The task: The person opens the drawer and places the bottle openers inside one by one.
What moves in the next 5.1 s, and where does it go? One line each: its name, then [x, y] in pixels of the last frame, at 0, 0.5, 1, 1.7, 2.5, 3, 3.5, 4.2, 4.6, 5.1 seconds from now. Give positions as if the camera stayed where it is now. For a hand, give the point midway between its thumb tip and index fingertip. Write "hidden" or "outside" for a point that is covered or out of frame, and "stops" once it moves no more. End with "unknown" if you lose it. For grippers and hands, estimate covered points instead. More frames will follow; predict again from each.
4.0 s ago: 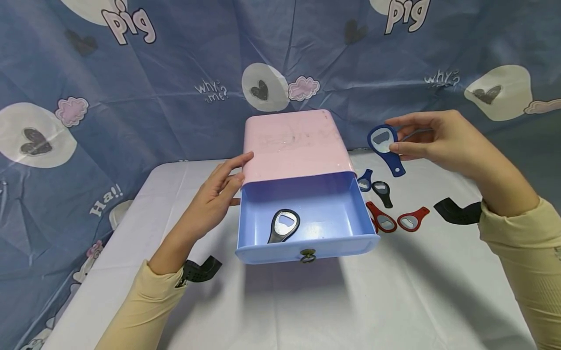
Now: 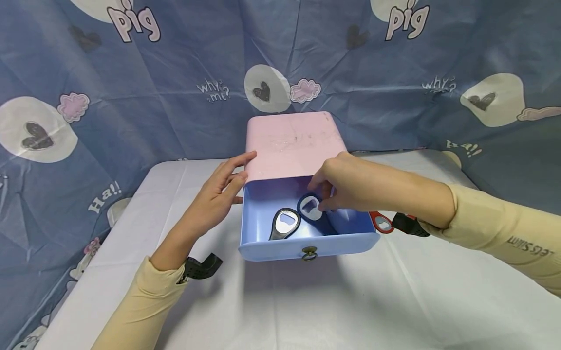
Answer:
light blue plastic drawer: [308, 220] [308, 220] [308, 220] [308, 220] [308, 220] [308, 221] [308, 220] [306, 213] [305, 211] [305, 206]
right hand: [307, 204] [308, 195] [323, 213] [313, 291] [306, 284] [307, 283] [307, 274] [305, 258] [303, 250] [302, 240]

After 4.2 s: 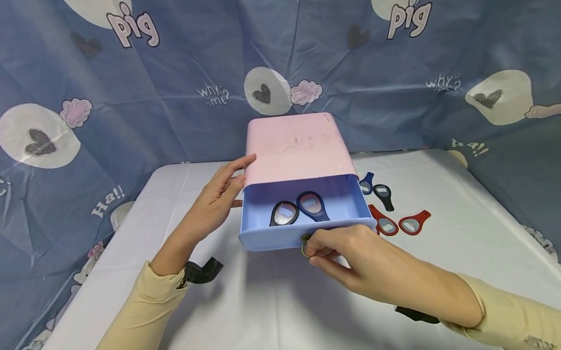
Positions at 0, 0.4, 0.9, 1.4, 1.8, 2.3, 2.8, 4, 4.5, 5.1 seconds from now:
light blue plastic drawer: [306, 217] [305, 214] [305, 209] [305, 203] [303, 196] [302, 189] stops
left hand: [245, 167] [245, 167] [246, 168] [246, 167] [245, 167] [245, 166] [250, 177] stops
right hand: [306, 263] [304, 254] [303, 244] [301, 231] [300, 221] [298, 214] [301, 224] [297, 238] [300, 237] [299, 232]

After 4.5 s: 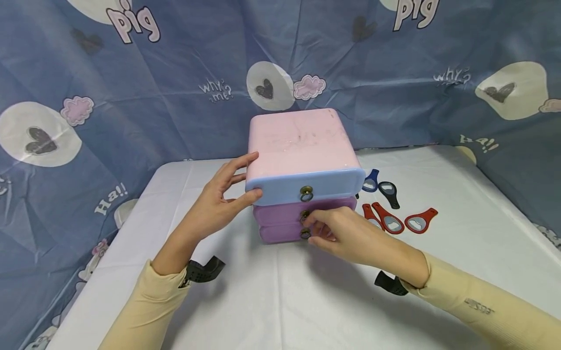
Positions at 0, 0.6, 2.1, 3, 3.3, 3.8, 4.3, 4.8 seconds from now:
purple plastic drawer: [302, 213] [301, 213] [301, 213] [304, 221] [305, 226] [307, 236] [309, 242] [309, 241]
right hand: [303, 235] [302, 230] [301, 228] [300, 244] [300, 255] [303, 281] [304, 295] [308, 298]

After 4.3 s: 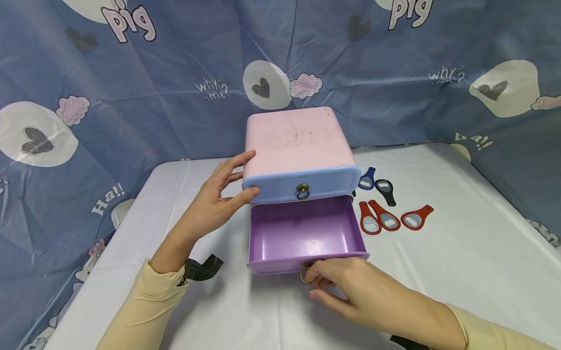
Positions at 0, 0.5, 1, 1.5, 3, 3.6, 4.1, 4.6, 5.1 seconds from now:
red bottle opener: [415, 218] [415, 218] [415, 218] [415, 218] [416, 219] [423, 220] [424, 219] stops
right hand: [302, 291] [305, 295] [338, 299] [403, 215] [410, 207] [415, 215] [415, 217] [415, 218] [418, 223]

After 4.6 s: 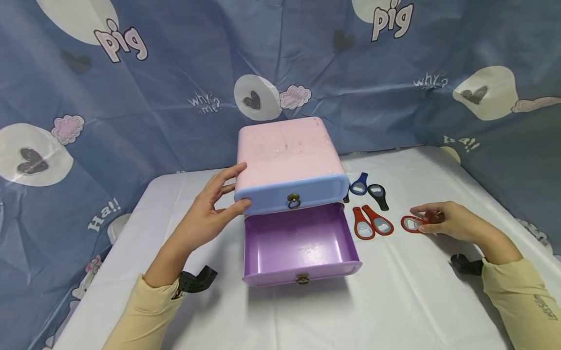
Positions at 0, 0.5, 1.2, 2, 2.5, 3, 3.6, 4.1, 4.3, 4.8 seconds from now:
red bottle opener: [417, 225] [419, 224] [424, 226] [423, 212] [411, 208] [386, 210] [362, 211] [328, 218] [317, 221] [291, 237]
right hand: [408, 222] [411, 226] [420, 217] [417, 205] [406, 198] [382, 197] [355, 200] [320, 210] [309, 213] [279, 228]

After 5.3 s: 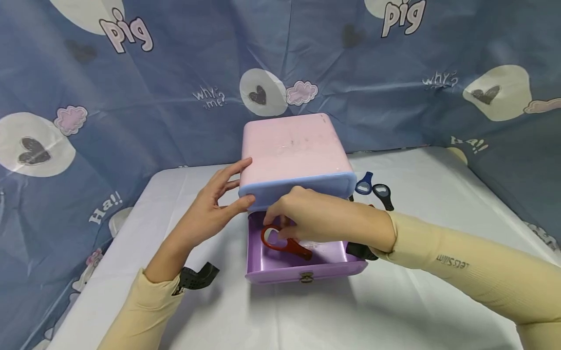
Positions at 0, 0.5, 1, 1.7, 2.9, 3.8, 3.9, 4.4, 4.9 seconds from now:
red bottle opener: [283, 242] [283, 243] [281, 246] [280, 255] stops
right hand: [268, 233] [265, 237] [265, 241] [267, 240] [376, 174] [397, 183] [396, 182] [391, 185] [383, 185]

